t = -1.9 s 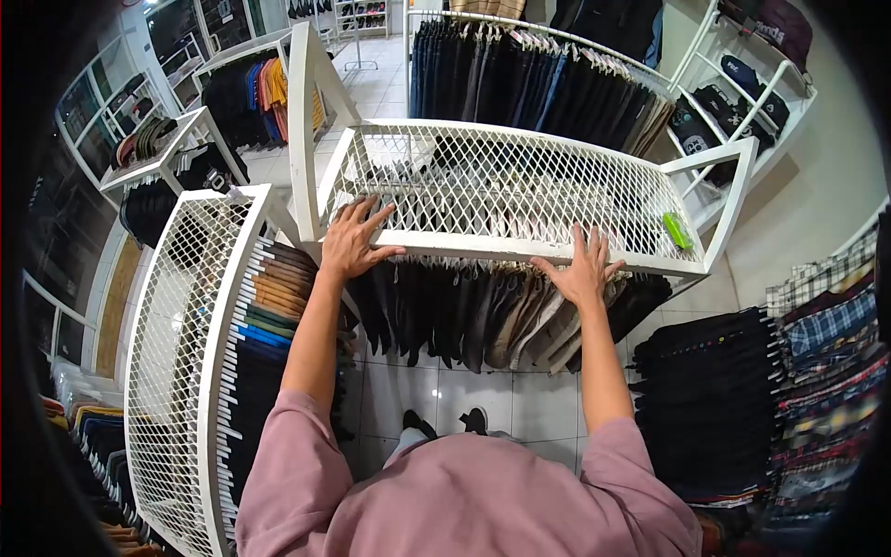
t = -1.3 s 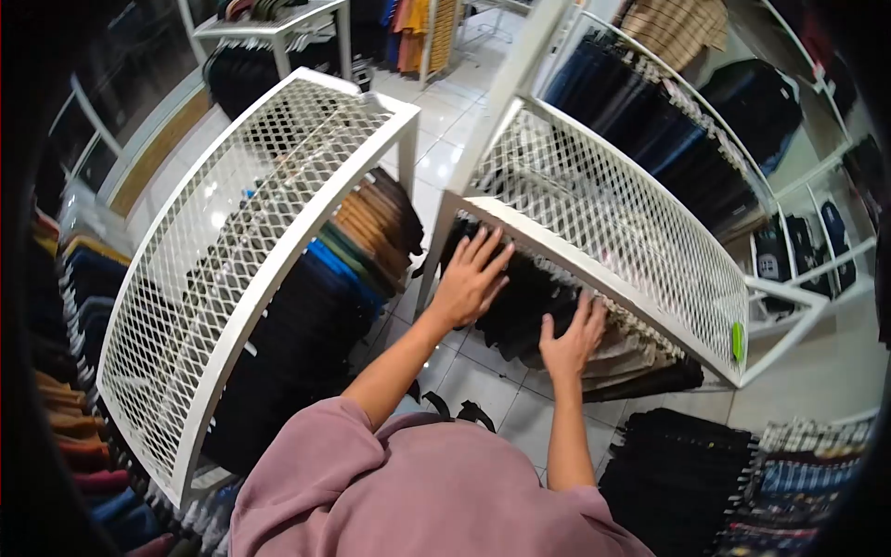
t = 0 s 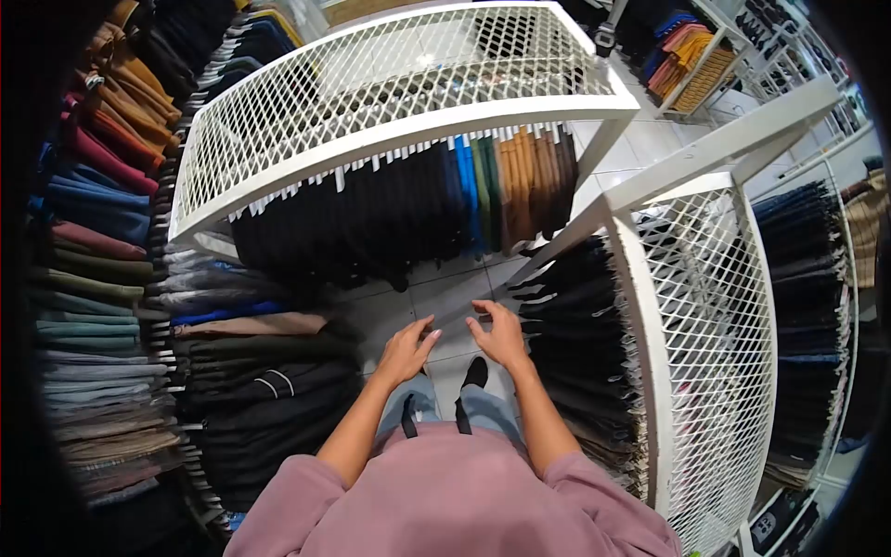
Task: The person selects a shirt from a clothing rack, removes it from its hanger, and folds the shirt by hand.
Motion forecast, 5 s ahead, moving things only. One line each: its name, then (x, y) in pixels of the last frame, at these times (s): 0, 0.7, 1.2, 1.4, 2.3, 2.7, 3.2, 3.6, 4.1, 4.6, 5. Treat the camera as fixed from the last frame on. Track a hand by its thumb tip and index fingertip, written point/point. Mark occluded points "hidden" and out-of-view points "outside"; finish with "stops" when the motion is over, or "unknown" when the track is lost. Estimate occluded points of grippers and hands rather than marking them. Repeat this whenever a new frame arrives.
dark brown T-shirt with green print: hidden (567, 164) (567, 164) (567, 164) (567, 164) (564, 148) (562, 148) (561, 153) (568, 148) (556, 171) (553, 187)
white hanger with red label: hidden hidden hidden hidden hidden hidden hidden hidden hidden (564, 150) (552, 167)
left hand: (438, 333)/(430, 318) (400, 242)/(406, 211) (423, 240)/(421, 210) (482, 213)/(490, 188) (532, 169)/(544, 148) (538, 167)/(545, 151) (537, 169)/(550, 149) (535, 172)/(550, 151) (534, 177)/(556, 153) (526, 175)/(553, 153) (516, 184)/(546, 156)
right hand: (469, 320)/(475, 302) (469, 212)/(488, 180) (478, 207)/(495, 181) (526, 183)/(536, 167) (563, 162)/(576, 156) (555, 154)/(570, 153) (560, 146)/(565, 157) (563, 151)/(573, 160) (569, 156)/(575, 164) (547, 178)/(561, 187) (520, 214)/(530, 224)

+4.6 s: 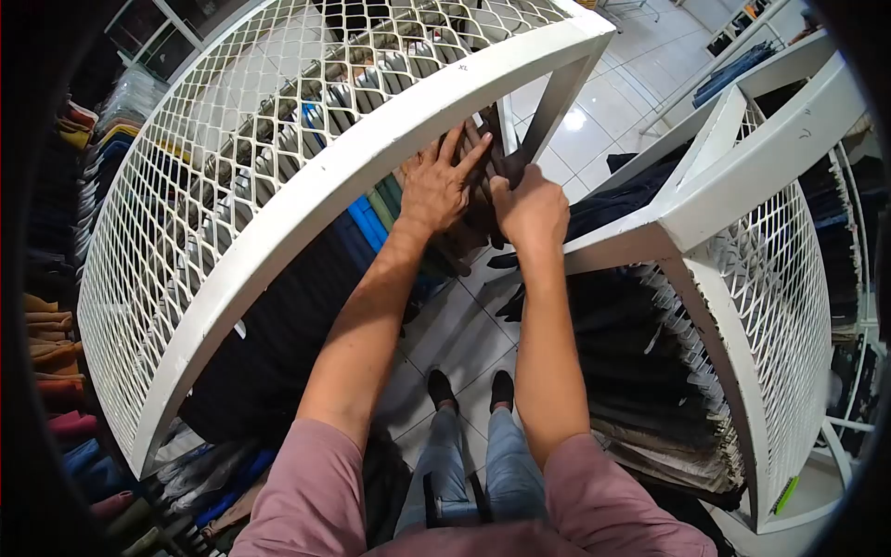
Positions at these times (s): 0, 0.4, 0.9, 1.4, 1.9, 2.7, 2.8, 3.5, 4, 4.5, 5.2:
dark brown T-shirt with green print: (510, 167) (516, 192) (523, 220) (557, 531) hidden outside outside (704, 527) (703, 513) (707, 501) (720, 487)
white hanger with red label: (507, 128) (500, 161) (508, 229) (588, 448) hidden hidden (765, 546) (760, 471) (751, 460) (752, 451) (764, 435)
left hand: (463, 183)/(489, 137) (455, 202)/(483, 147) (457, 275)/(461, 225) (510, 429)/(491, 314) unknown
right hand: (501, 182)/(524, 185) (486, 255)/(504, 258) (465, 359)/(481, 359) outside unknown

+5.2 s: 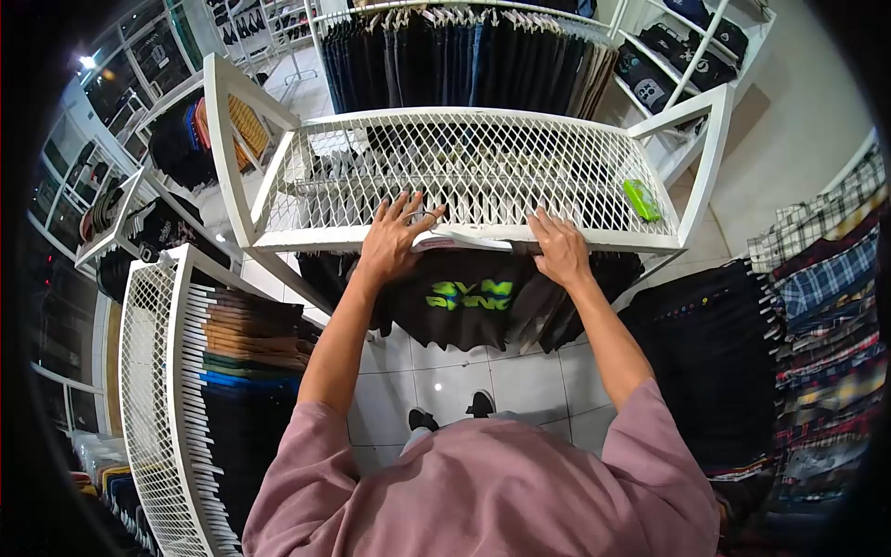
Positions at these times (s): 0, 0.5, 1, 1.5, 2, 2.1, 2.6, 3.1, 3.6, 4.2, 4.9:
dark brown T-shirt with green print: (468, 297) (463, 300) (489, 306) (559, 299) (503, 324) (480, 339) (407, 389) (426, 379) (422, 372) (413, 372) (378, 396)
white hanger with red label: (445, 238) (443, 235) (497, 233) (564, 216) (468, 241) (433, 258) (321, 333) (344, 320) (331, 317) (330, 303) (321, 391)
green clothes brush: (640, 201) (640, 201) (640, 201) (639, 198) (598, 231) (537, 261) (541, 269) (563, 286) (589, 280) (495, 272) (457, 271)
left hand: (415, 250)/(443, 206) (415, 250)/(443, 204) (486, 252)/(473, 234) (577, 226)/(559, 214) (484, 235)/(462, 245) (444, 250)/(433, 261) (315, 324)/(323, 329) (339, 308)/(345, 321) (326, 309)/(334, 313) (321, 291)/(331, 294) (328, 390)/(318, 367)
right hand: (539, 255)/(532, 217) (537, 255)/(531, 213) (580, 273)/(584, 248) (637, 197)/(645, 184) (598, 240)/(622, 206) (535, 278)/(564, 233) (517, 289)/(560, 250) (540, 304)/(586, 272) (570, 289)/(614, 268) (479, 296)/(522, 265) (436, 301)/(466, 241)

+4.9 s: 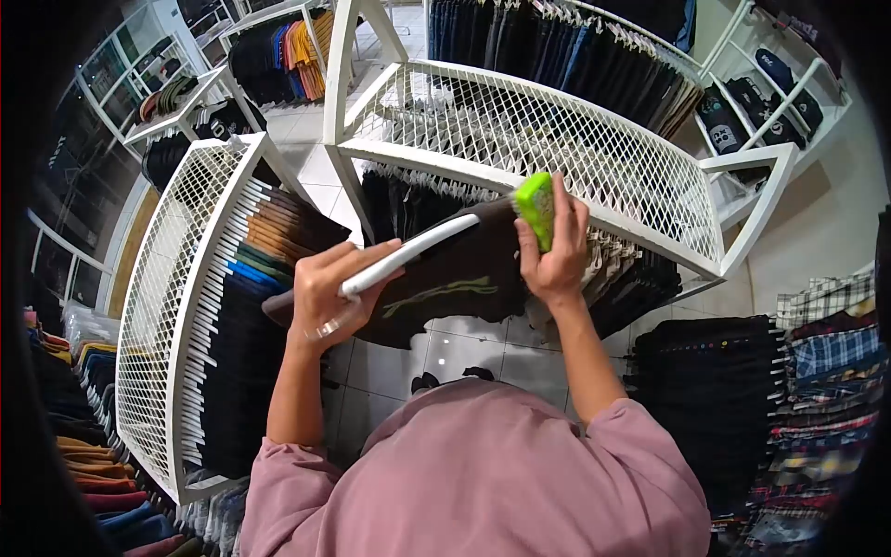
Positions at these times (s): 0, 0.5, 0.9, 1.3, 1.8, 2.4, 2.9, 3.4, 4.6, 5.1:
dark brown T-shirt with green print: (443, 285) (388, 283) (355, 272) (353, 267) (371, 274) (379, 319) (325, 262) (311, 319) (271, 336) (238, 315)
white hanger with red label: (387, 265) (389, 296) (378, 303) (375, 298) (384, 301) (343, 271) (310, 271) (257, 292) (213, 311) (198, 299)
green clothes brush: (536, 209) (488, 221) (450, 232) (480, 209) (487, 212) (450, 274) (372, 307) (335, 245) (370, 189) (325, 186)
left hand: (392, 269)/(397, 238) (366, 314)/(394, 288) (357, 314)/(389, 298) (352, 313)/(383, 293) (362, 318)/(394, 295) (356, 287)/(334, 261) (321, 255)/(288, 245) (249, 289)/(268, 295) (205, 305)/(226, 305) (191, 297)/(209, 302)
right hand: (519, 219)/(560, 175) (480, 237)/(491, 192) (443, 259)/(441, 210) (469, 230)/(475, 187) (479, 230)/(485, 188) (458, 318)/(431, 270) (370, 346)/(367, 282) (335, 262)/(339, 212) (359, 197)/(388, 163) (319, 196)/(341, 159)

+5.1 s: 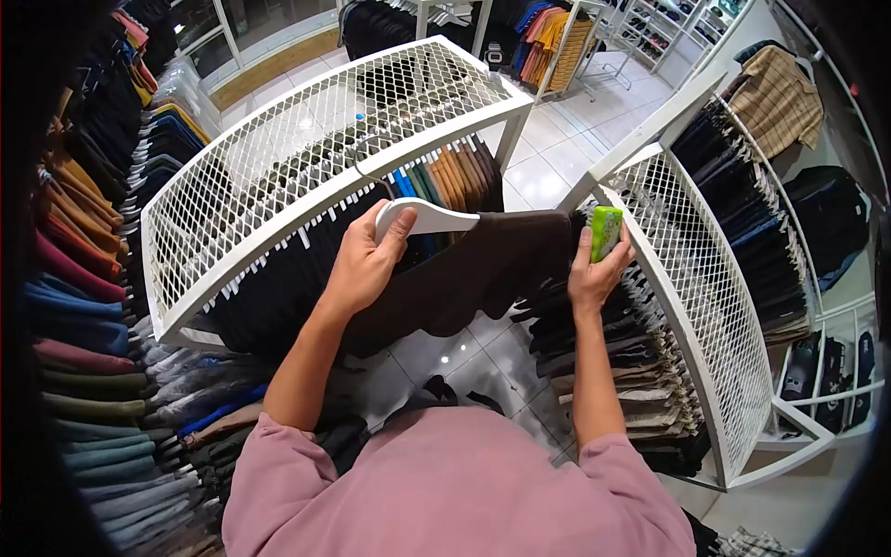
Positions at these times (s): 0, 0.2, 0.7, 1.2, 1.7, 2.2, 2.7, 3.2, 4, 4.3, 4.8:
dark brown T-shirt with green print: (452, 276) (441, 263) (455, 254) (485, 299) (456, 283) (470, 284) (495, 293) (517, 301) (574, 348) (593, 353) (648, 400)
white hanger with red label: (412, 216) (428, 199) (436, 205) (459, 289) (480, 334) (488, 344) (502, 350) (520, 349) (554, 326) (575, 297) (675, 338)
green clothes brush: (604, 233) (515, 222) (548, 229) (573, 268) (577, 276) (604, 275) (635, 282) (652, 298) (650, 328) (694, 360) (720, 431)
left hand: (413, 212)/(415, 227) (428, 194)/(427, 210) (433, 205)/(426, 216) (443, 299)/(478, 269) (467, 327)/(506, 319) (474, 333)/(513, 331) (490, 340)/(529, 337) (504, 345)/(542, 339) (527, 336)/(573, 313) (588, 308)/(574, 305) (684, 337)/(648, 348)
right hand: (584, 230)/(623, 219) (496, 239)/(538, 198) (527, 240)/(572, 204) (553, 278)/(600, 235) (563, 297)/(585, 247) (591, 289)/(608, 252) (624, 291)/(640, 263) (642, 302)/(658, 281) (626, 339)/(664, 312) (670, 360)/(709, 354) (699, 424)/(729, 433)

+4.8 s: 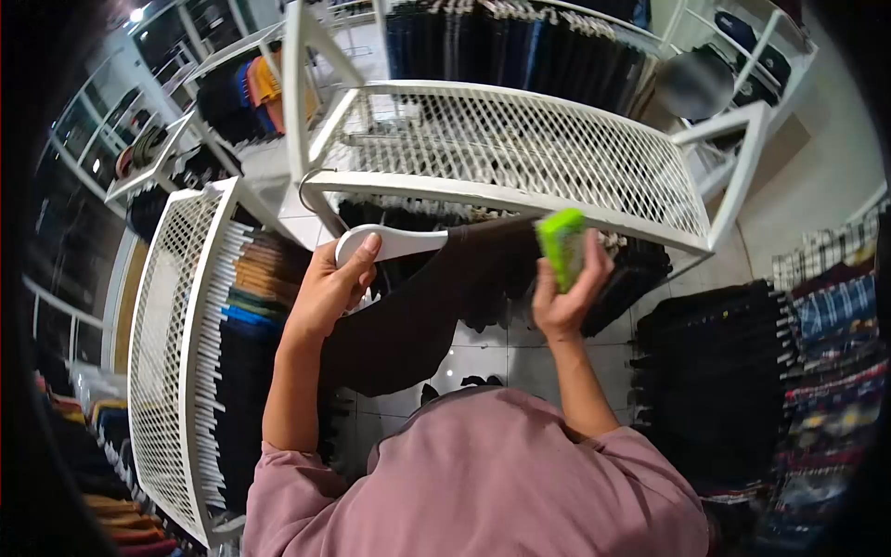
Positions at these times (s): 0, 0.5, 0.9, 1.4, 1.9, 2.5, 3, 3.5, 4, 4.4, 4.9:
dark brown T-shirt with green print: (418, 309) (563, 288) (560, 296) (415, 320) (329, 388) (393, 368) (533, 278) (544, 136) (511, 157) (509, 161) (509, 167)
white hanger with red label: (376, 242) (537, 228) (547, 242) (378, 232) (259, 325) (342, 288) (513, 191) (552, 34) (520, 69) (523, 74) (517, 94)
green clothes brush: (561, 246) (690, 228) (682, 204) stops
left hand: (376, 235)/(366, 274) (547, 228)/(527, 252) (567, 259)/(553, 247) (399, 251)/(355, 221) (281, 338)/(270, 338) (347, 310)/(326, 290) (422, 249)/(388, 242) (453, 59)/(406, 61) (469, 76)/(442, 82) (471, 79)/(447, 84) (460, 80)/(451, 87)
right hand: (541, 260)/(590, 232) (682, 227)/(705, 222) (673, 206)/(696, 196) (460, 294)/(460, 285) (335, 372)/(331, 345) (448, 272)/(441, 244) (595, 229)/(609, 219) (625, 99)/(636, 99) (564, 97)/(571, 96) (532, 85)/(538, 78) (534, 99)/(537, 93)

